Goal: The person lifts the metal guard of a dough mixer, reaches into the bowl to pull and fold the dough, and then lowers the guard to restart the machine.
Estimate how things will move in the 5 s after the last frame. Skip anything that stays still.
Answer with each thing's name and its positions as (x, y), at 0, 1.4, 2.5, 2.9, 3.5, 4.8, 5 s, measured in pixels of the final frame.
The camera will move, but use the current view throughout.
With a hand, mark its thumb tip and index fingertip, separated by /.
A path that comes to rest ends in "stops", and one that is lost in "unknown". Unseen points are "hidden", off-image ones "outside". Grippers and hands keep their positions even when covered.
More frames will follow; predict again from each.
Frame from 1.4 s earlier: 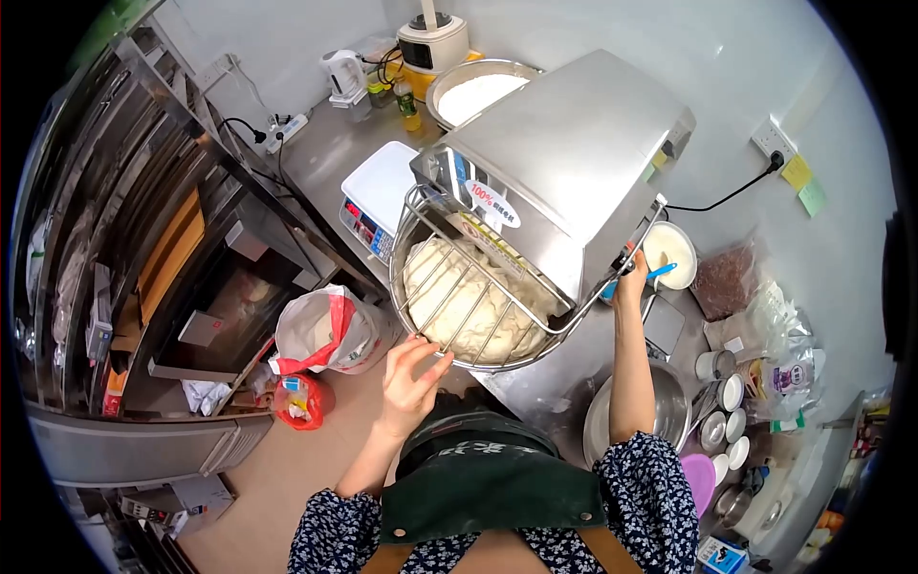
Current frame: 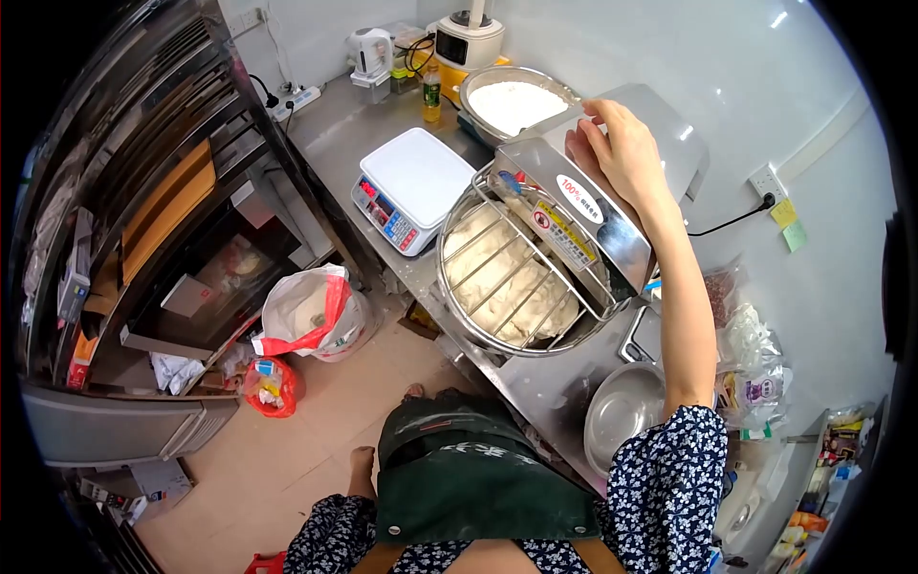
left hand: (374, 447)/(375, 449) (363, 348)/(362, 339) (492, 280)/(499, 259) (499, 274)/(506, 260) (515, 289)/(523, 258) (371, 334)/(362, 307) (344, 375)/(336, 355)
right hand: (587, 125)/(592, 110) (549, 229)/(553, 223) (532, 278)/(523, 267) (530, 277)/(534, 270) (548, 278)/(545, 270) (642, 163)/(630, 156) (636, 158)/(629, 148)

